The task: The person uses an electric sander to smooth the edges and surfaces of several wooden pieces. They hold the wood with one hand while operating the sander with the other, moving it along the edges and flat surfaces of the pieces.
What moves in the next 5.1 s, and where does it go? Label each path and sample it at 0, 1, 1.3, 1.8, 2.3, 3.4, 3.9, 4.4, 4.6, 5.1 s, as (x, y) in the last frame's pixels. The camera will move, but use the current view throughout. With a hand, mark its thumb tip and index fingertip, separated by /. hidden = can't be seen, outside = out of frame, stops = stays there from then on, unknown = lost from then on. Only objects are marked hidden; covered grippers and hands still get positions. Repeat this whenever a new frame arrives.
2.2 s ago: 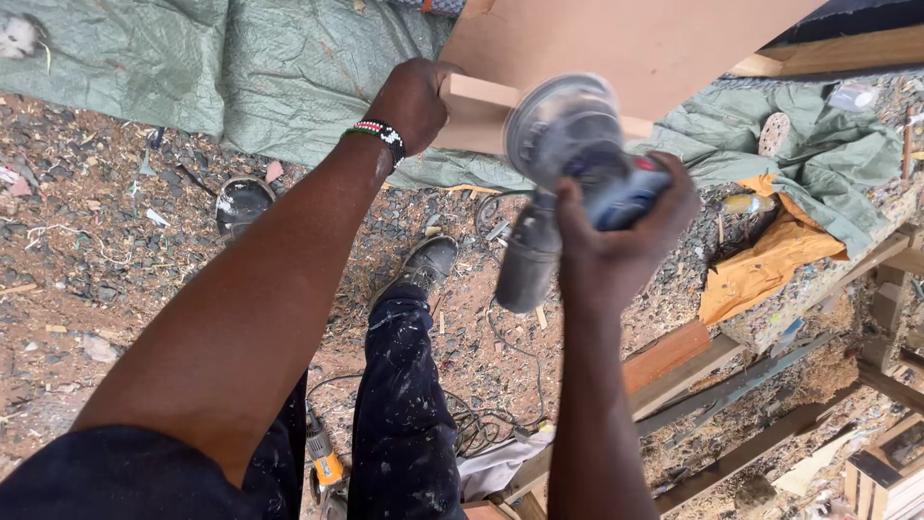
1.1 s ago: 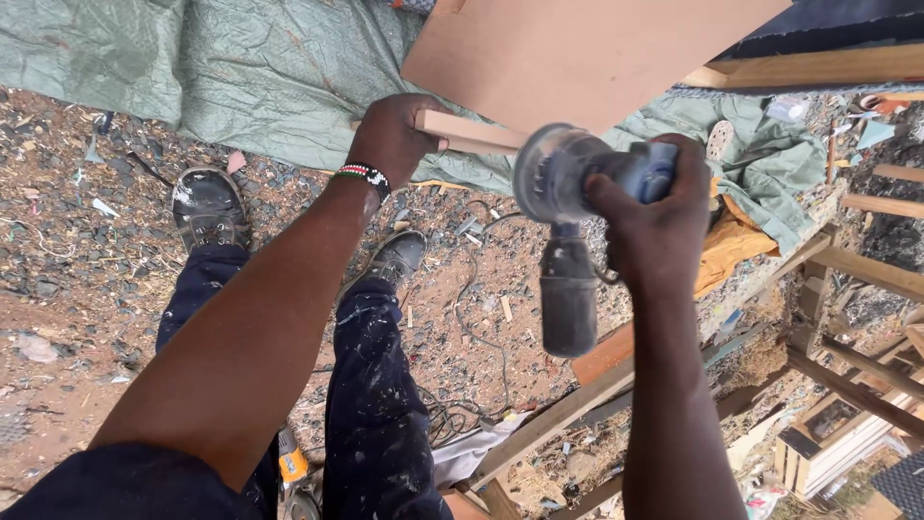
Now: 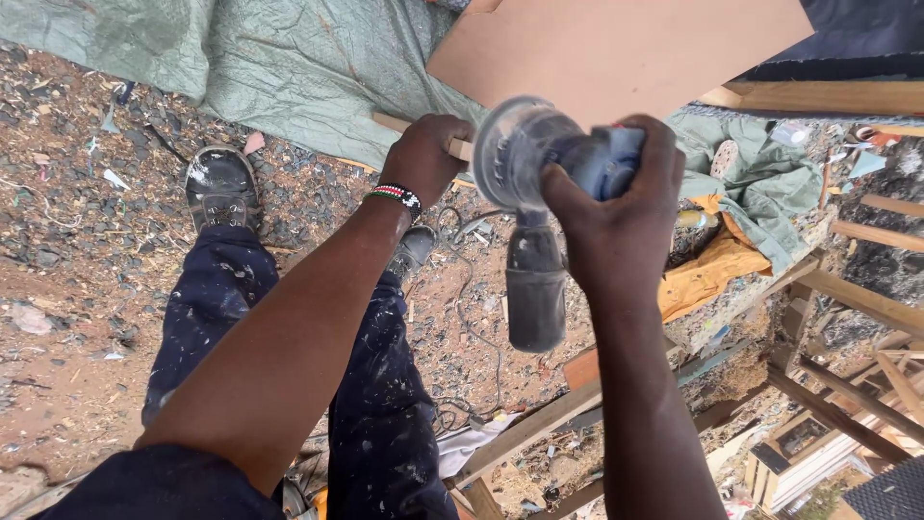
blue and grey electric orbital sander: (556, 162) (566, 164) (672, 209) (568, 185) (612, 189) (648, 205) (591, 183) (675, 221) (621, 198) (619, 201)
MDF panel with recessed handle notch: (465, 149) (463, 147) (493, 161) (478, 151) (490, 155) (515, 159) (477, 150) (522, 161) (512, 156) (509, 156)
left hand: (465, 166)/(470, 143) (446, 176)/(454, 140) (451, 179)/(458, 143) (484, 159)/(492, 154) (462, 167)/(488, 154) (471, 163)/(483, 145) stops
right hand: (559, 179)/(617, 130) (578, 129)/(577, 102) (690, 177)/(695, 172) (570, 210)/(626, 168) (620, 204)/(671, 173) (655, 218)/(707, 192) (579, 208)/(648, 166) (700, 226)/(742, 216) (624, 219)/(678, 188) (623, 218)/(677, 191)

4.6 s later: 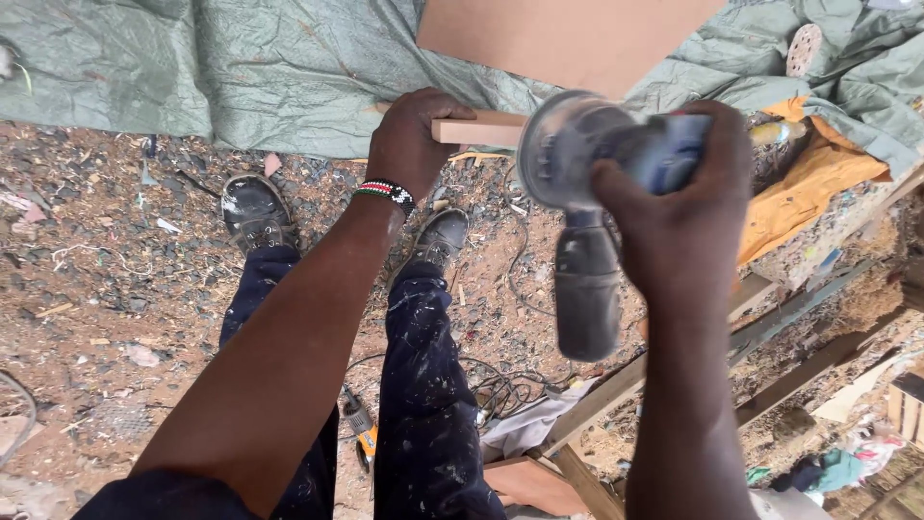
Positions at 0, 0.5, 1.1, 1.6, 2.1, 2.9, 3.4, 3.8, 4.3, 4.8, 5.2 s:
blue and grey electric orbital sander: (603, 153) (602, 157) (607, 148) (613, 156) (575, 161) (717, 210) (660, 253) (618, 247) (408, 161) (314, 78) (289, 62)
MDF panel with recessed handle notch: (498, 129) (496, 129) (498, 125) (515, 92) (505, 87) (491, 113) (503, 60) (452, 88) (413, 110) (415, 87) (414, 81)
left hand: (461, 147)/(466, 122) (459, 145)/(467, 120) (460, 140)/(470, 120) (417, 103)/(435, 63) (416, 105)/(433, 56) (443, 148)/(435, 108) (464, 61)/(450, 19) (321, 103)/(331, 76) (315, 86)/(313, 53) (303, 77)/(315, 49) (302, 72)/(314, 53)
right hand: (614, 176)/(671, 125) (611, 175)/(672, 128) (605, 172)/(680, 118) (589, 199)/(690, 166) (534, 211)/(620, 173) (722, 239)/(784, 217) (667, 284)/(721, 255) (615, 271)/(697, 239) (393, 173)/(458, 128) (299, 54)/(349, 2) (278, 50)/outside

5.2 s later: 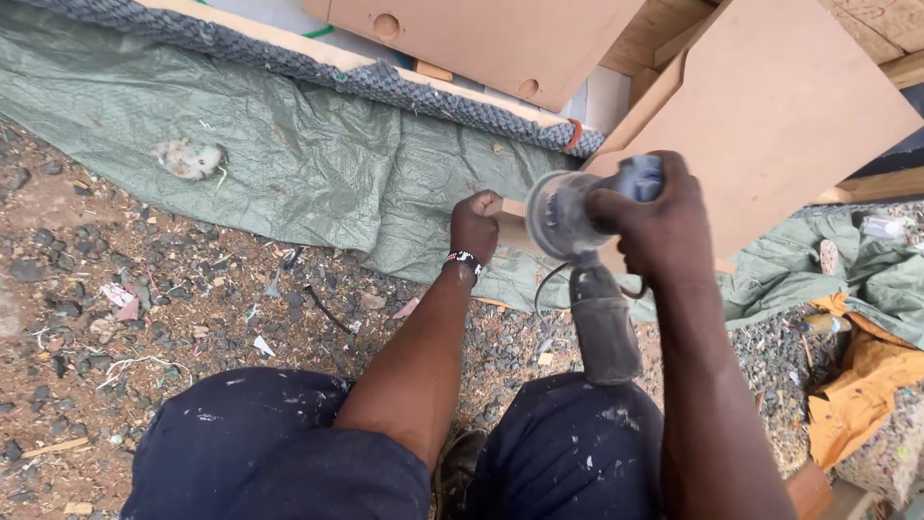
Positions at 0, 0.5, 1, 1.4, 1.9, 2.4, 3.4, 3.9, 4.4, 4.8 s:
blue and grey electric orbital sander: (589, 209) (548, 209) (625, 233) (548, 191) (590, 211) (624, 214) (663, 217) (557, 176) (688, 246) (635, 230)
left hand: (492, 223)/(510, 212) (496, 211)/(512, 208) (486, 217)/(506, 201) (492, 208)/(507, 191) (489, 215)/(511, 192) (479, 219)/(493, 185) (483, 229)/(499, 196) (492, 219)/(496, 199) (487, 234)/(510, 216) (476, 221)/(490, 193)
right hand: (599, 201)/(630, 174) (537, 207)/(585, 158) (631, 237)/(667, 209) (527, 210)/(578, 158) (579, 223)/(631, 194) (637, 201)/(665, 173) (682, 192)/(701, 179) (547, 137)/(563, 160) (704, 216)/(712, 224) (642, 221)/(693, 189)

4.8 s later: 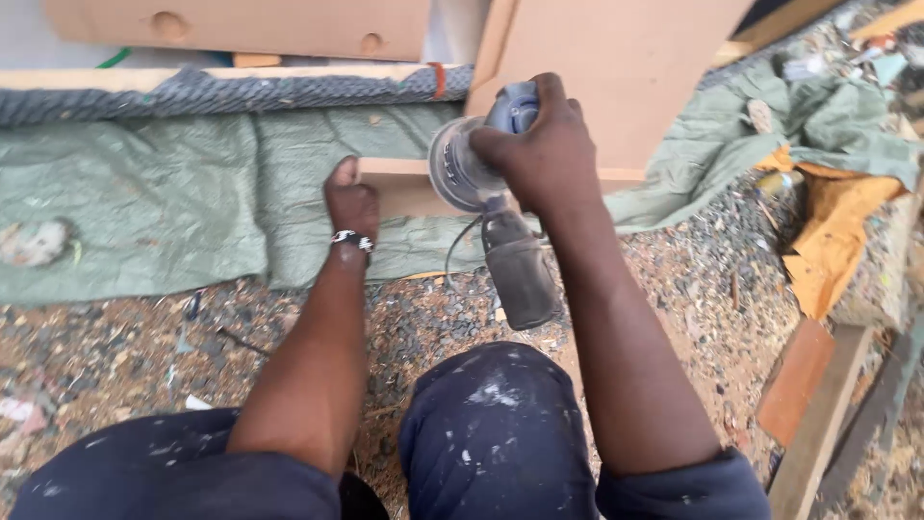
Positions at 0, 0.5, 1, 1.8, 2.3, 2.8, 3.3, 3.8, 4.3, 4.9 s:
blue and grey electric orbital sander: (485, 152) (634, 183) (631, 166) (519, 161) (562, 177) (635, 184) (563, 156) (595, 153) (597, 158) (568, 165)
MDF panel with recessed handle notch: (484, 191) (479, 188) (474, 167) (488, 153) (486, 156) (440, 168) (435, 174) (433, 178) (436, 173) (421, 174)
left hand: (367, 195)/(371, 161) (350, 203)/(361, 177) (413, 132)/(417, 133) (414, 126)/(431, 101) (424, 137)/(436, 119) (380, 166)/(379, 140) (441, 168)/(434, 165) (436, 169)/(429, 167) (434, 168)/(430, 163) (428, 169)/(419, 156)
right hand: (483, 139)/(534, 85) (650, 168)/(680, 149) (631, 171)/(677, 164) (499, 200)/(549, 169) (544, 200)/(596, 190) (645, 190)/(688, 182) (559, 148)/(584, 110) (601, 137)/(626, 110) (604, 147)/(637, 127) (550, 185)/(607, 171)

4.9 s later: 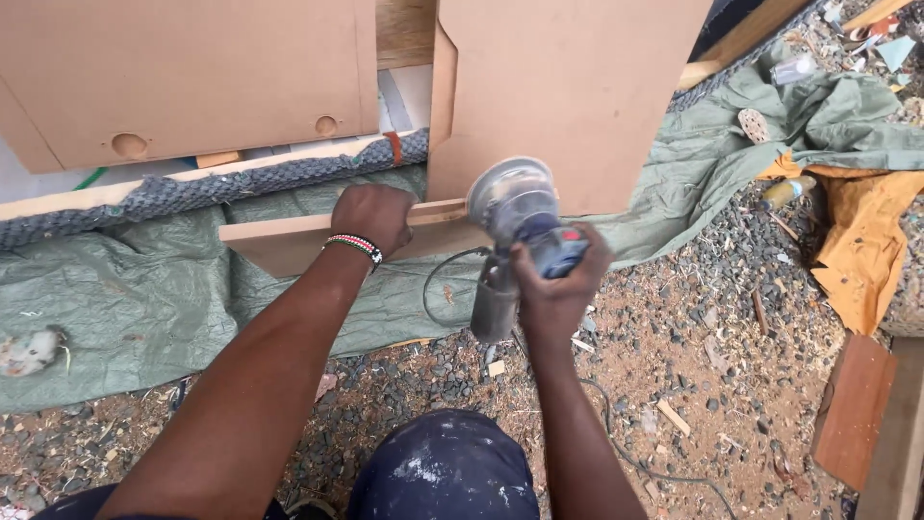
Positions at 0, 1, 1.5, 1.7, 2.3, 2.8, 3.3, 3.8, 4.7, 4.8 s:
blue and grey electric orbital sander: (527, 224) (571, 201) (527, 212) (581, 203) (522, 209) (509, 206) (547, 201) (483, 209) (491, 205) (522, 203)
right hand: (509, 245)/(569, 226) (582, 185)/(611, 161) (513, 211)/(556, 169) (582, 184)/(622, 151) (513, 207)/(552, 166) (499, 197)/(538, 157) (548, 186)/(586, 155) (478, 205)/(514, 167) (478, 195)/(521, 151) (508, 195)/(556, 155)

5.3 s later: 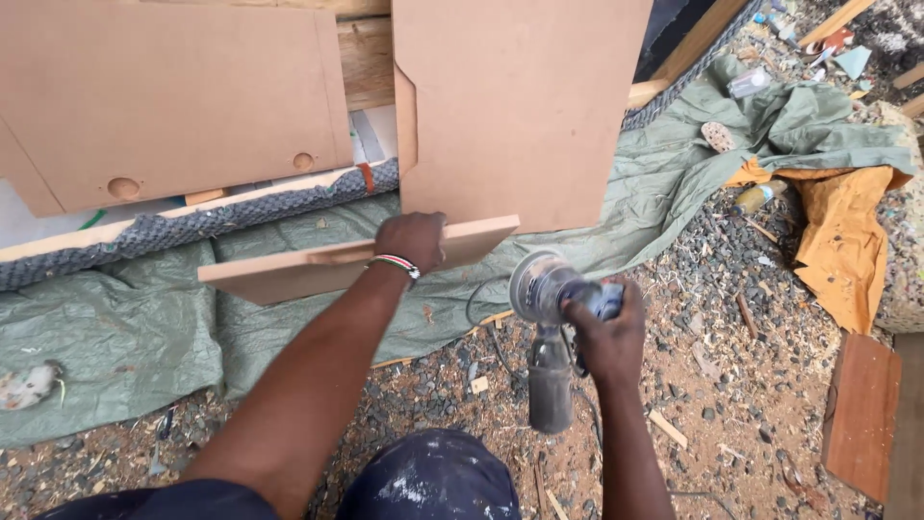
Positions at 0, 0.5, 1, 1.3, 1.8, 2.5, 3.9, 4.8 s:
blue and grey electric orbital sander: (563, 296) (590, 290) (421, 206) (396, 184) (363, 189) (213, 238) (448, 187) (180, 201)
MDF panel with recessed handle notch: (364, 264) (389, 218) (363, 247) (348, 253) (368, 243) (366, 257) (360, 242) (346, 257)
left hand: (436, 253)/(435, 232) (351, 241)/(349, 190) (307, 258)/(304, 232) (308, 263)/(302, 253) (306, 252)/(323, 233) (300, 242)/(316, 231) (280, 255)/(295, 210) (293, 228)/(299, 224)
right hand: (564, 305)/(597, 292) (598, 324)/(663, 278) (429, 191)/(468, 138) (383, 147)/(421, 101) (341, 154)/(383, 97) (203, 269)/(243, 170) (450, 159)/(485, 112) (137, 175)/(187, 134)

